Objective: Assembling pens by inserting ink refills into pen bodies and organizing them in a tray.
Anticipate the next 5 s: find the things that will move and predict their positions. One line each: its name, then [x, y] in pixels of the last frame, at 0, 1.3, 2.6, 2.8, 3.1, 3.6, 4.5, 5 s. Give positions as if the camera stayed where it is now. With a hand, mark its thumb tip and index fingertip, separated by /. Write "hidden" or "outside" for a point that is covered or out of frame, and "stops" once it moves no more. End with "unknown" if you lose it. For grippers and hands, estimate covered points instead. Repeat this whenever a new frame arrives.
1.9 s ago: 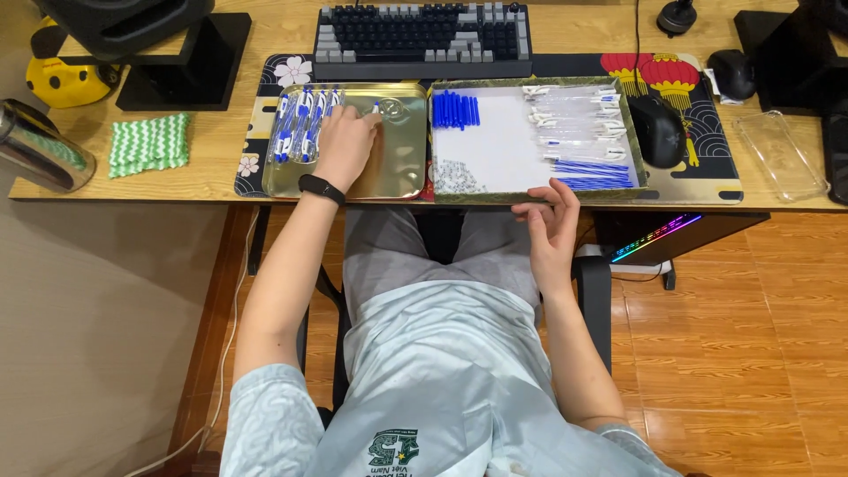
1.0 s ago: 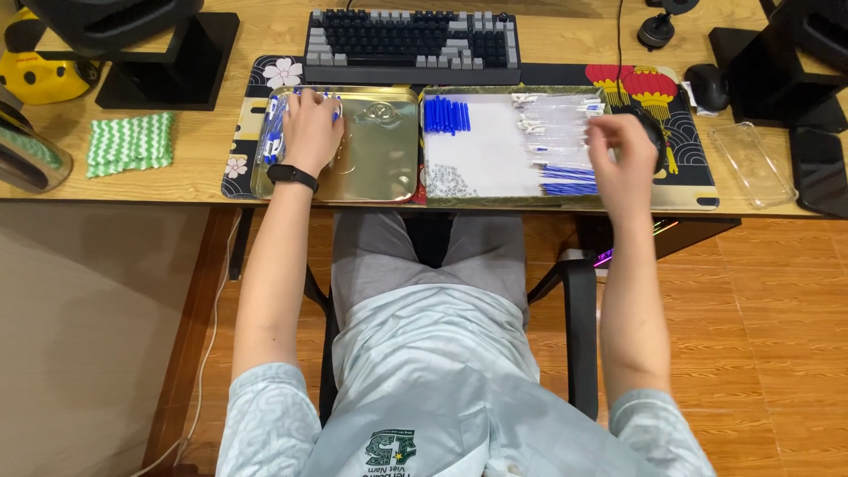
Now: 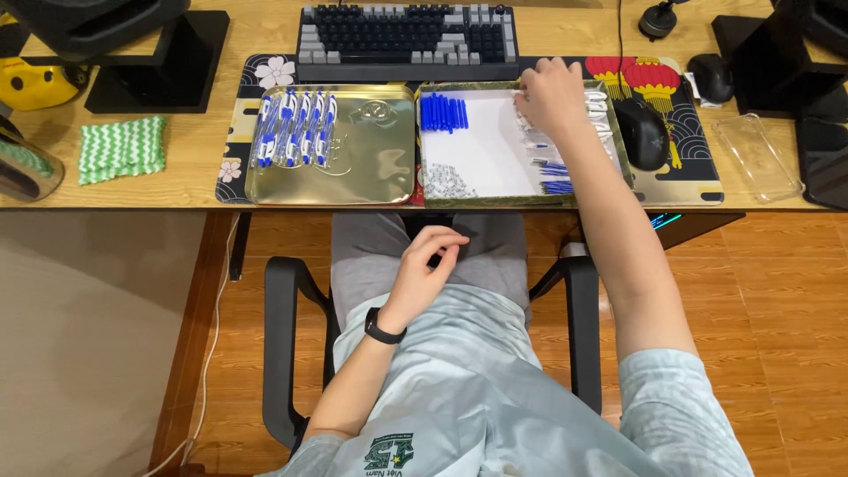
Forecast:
clear pen barrel with white clip: [546, 95] [410, 220] [424, 250] [416, 243] [420, 238] stops
small metal spring: hidden hidden hidden [478, 159] [457, 214] [455, 220] hidden hidden
left hand: [454, 247]/[468, 242] [421, 239]/[423, 231] [440, 240]/[434, 242] [434, 234]/[427, 232] [433, 234]/[418, 207] [437, 237]/[426, 210] [433, 236]/[420, 208] [439, 238]/[430, 211]
right hand: [516, 94]/[526, 87] [438, 242]/[432, 241] [483, 168]/[486, 166] [483, 161]/[478, 152] [465, 217]/[453, 207] [463, 223]/[453, 215] [519, 178]/[514, 168] [577, 173]/[576, 161]

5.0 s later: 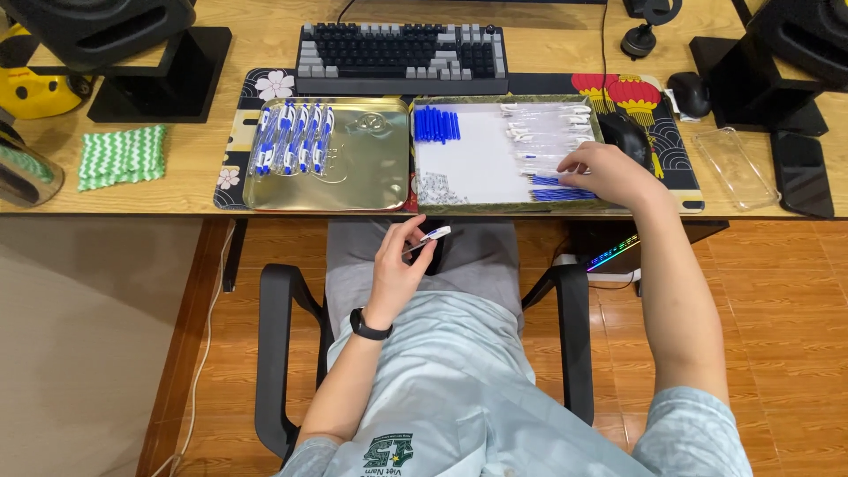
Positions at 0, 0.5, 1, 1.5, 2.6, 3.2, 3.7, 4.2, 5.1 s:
thin blue ink refill: hidden hidden [561, 186] [546, 166] [454, 242] [439, 229] hidden hidden hidden
blue pen plunger: hidden hidden hidden hidden hidden hidden [457, 126] [461, 125] [484, 130]
left hand: [432, 243]/[423, 216] [432, 244]/[425, 217] [432, 244]/[428, 219] [432, 243]/[430, 219] [440, 246]/[429, 245] [433, 240]/[428, 233] [428, 236]/[423, 231] [427, 237]/[422, 230] [434, 244]/[434, 230]
right hand: [563, 181]/[562, 171] [564, 188]/[561, 182] [564, 189]/[562, 186] [550, 176]/[539, 156] [473, 239]/[460, 240] [461, 219]/[447, 188] [467, 144]/[458, 132] [471, 134]/[467, 132] [484, 147]/[484, 132]

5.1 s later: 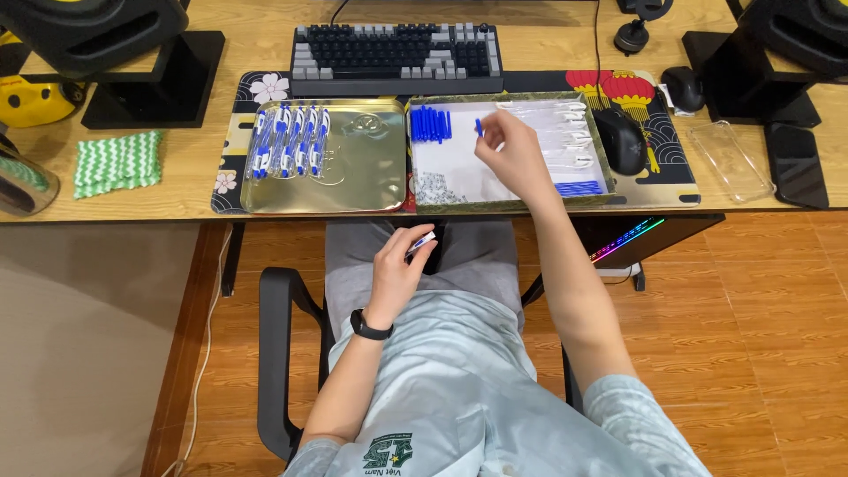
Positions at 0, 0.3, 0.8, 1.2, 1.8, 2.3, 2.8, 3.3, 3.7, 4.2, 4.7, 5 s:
clear pen barrel with white clip: [409, 249] [408, 250] [411, 252] [415, 255] [416, 257] [415, 258] [414, 259] [428, 246] [441, 254] [435, 249] [436, 251] [443, 258]
blue pen plunger: [480, 127] [488, 182] [513, 211] [454, 237] [457, 235] [454, 238] [447, 243] [458, 236] [464, 240] [470, 246] [473, 245] [451, 234]
left hand: [433, 242]/[432, 228] [431, 242]/[431, 228] [435, 244]/[435, 232] [438, 246]/[440, 236] [439, 248]/[443, 237] [441, 249]/[442, 239] [442, 250]/[443, 241] [439, 249]/[436, 229] [452, 255]/[456, 249] [444, 252]/[446, 243] [447, 252]/[451, 242] [460, 261]/[463, 248]
right hand: [480, 144]/[480, 129] [480, 196]/[477, 183] [516, 212]/[510, 204] [457, 236]/[453, 228] [459, 234]/[456, 228] [455, 238]/[456, 221] [458, 241]/[463, 235] [461, 235]/[462, 231] [458, 248]/[475, 196] [512, 230]/[513, 185] [509, 238]/[511, 186] [474, 261]/[473, 199]

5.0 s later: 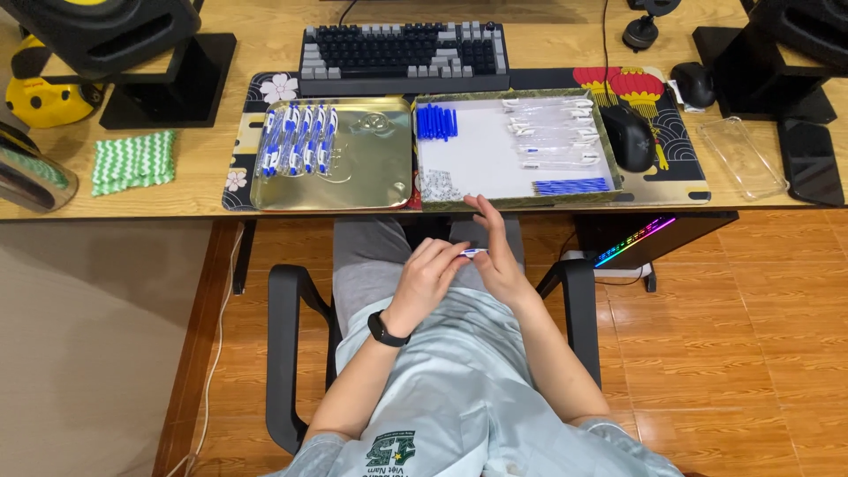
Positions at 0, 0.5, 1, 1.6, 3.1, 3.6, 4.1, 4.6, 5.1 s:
clear pen barrel with white clip: [449, 254] [401, 234] [346, 157] [375, 154] [334, 139] stops
blue pen plunger: [458, 231] [422, 214] [320, 170] hidden hidden hidden hidden hidden hidden
clear pen barrel with white clip: hidden [560, 159] [560, 159] [560, 159] [560, 159] [560, 159] [560, 159] [560, 158] [481, 215]
left hand: [466, 258]/[469, 245] [417, 233]/[413, 221] [343, 165]/[339, 152] [366, 165]/[371, 161] [341, 137]/[336, 147] [381, 166]/[386, 158] [416, 223]/[424, 216] [420, 231]/[429, 225] [451, 245]/[446, 216]
right hand: [480, 258]/[480, 197] [524, 221]/[523, 185] [516, 221]/[515, 188] [518, 217]/[520, 187] [557, 181]/[561, 159] [548, 169]/[548, 163] [556, 166]/[557, 159] [561, 168]/[565, 164] [485, 229]/[477, 213]

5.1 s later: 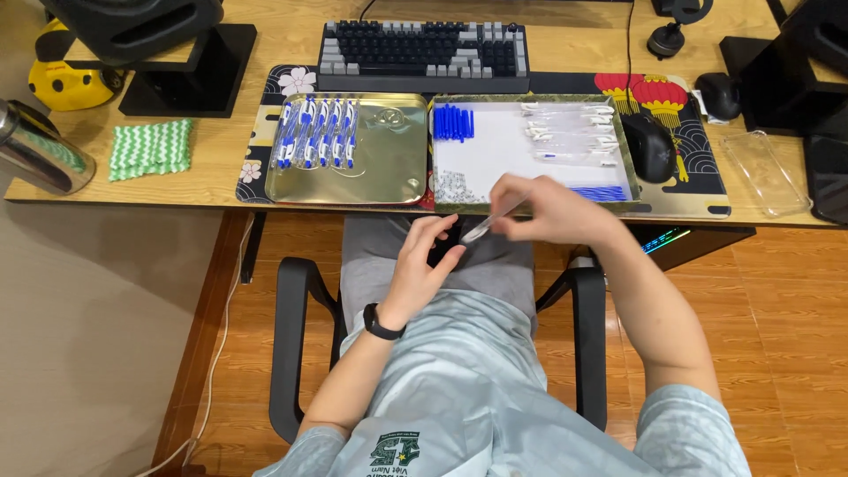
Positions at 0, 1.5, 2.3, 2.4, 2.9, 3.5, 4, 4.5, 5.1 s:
clear pen barrel with white clip: [494, 219] [416, 221] [425, 248] [426, 247] [421, 233] [428, 238] [426, 238] [443, 240] [446, 242]
small metal spring: hidden hidden [462, 180] [464, 181] [455, 197] [457, 215] hidden hidden hidden
left hand: [460, 246]/[456, 216] [405, 229]/[409, 220] [448, 246]/[446, 237] [448, 245]/[445, 235] [431, 233]/[429, 216] [437, 237]/[426, 208] [440, 238]/[401, 194] [450, 246]/[427, 201] [452, 247]/[434, 205]
right hand: [495, 231]/[488, 215] [449, 172]/[451, 167] [449, 169]/[457, 165] [453, 164]/[462, 158] [464, 199]/[455, 188] [457, 225]/[449, 202] [578, 172]/[575, 166] [581, 189]/[578, 184] [578, 194]/[576, 189]

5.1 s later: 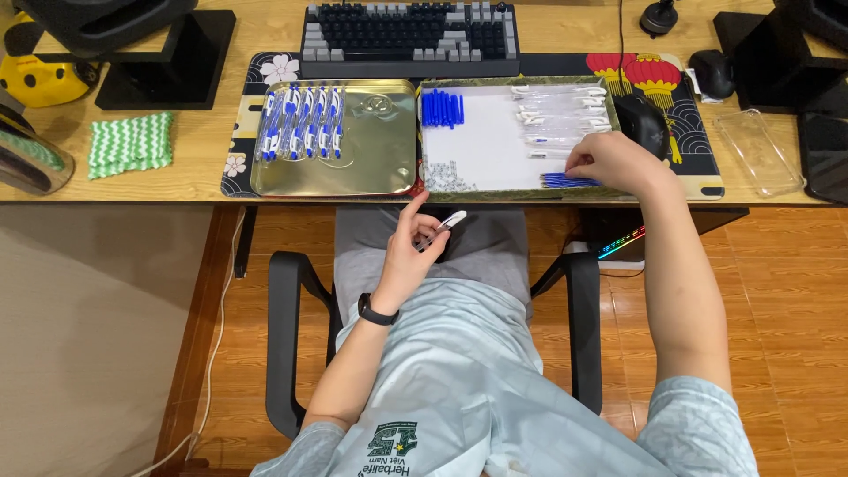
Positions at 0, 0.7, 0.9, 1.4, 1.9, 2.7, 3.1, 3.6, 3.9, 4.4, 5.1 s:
clear pen barrel with white clip: [436, 231] [425, 233] [423, 235] [424, 237] [423, 236] [426, 234] [434, 238] [431, 237] [428, 239] [427, 240] [427, 248]
thin blue ink refill: [572, 176] [508, 195] [490, 188] [486, 180] [463, 197] hidden hidden hidden hidden hidden hidden
blue pen plunger: hidden hidden hidden hidden hidden [463, 108] [463, 108] [463, 108] [464, 107] [466, 127] [462, 228]
left hand: [444, 236]/[424, 193] [442, 231]/[442, 216] [443, 231]/[442, 220] [441, 232]/[445, 210] [439, 230]/[444, 208] [438, 229]/[440, 205] [449, 234]/[455, 216] [446, 232]/[452, 214] [446, 234]/[450, 218] [444, 233]/[447, 219] [453, 240]/[457, 232]
right hand: [571, 177]/[569, 172] [500, 200]/[492, 186] [483, 197]/[477, 193] [478, 193]/[522, 136] [466, 200]/[486, 160] [470, 138]/[467, 116] [472, 145]/[464, 128] [475, 131]/[474, 129] [474, 124]/[471, 120] [471, 134]/[468, 127] [471, 225]/[469, 213]

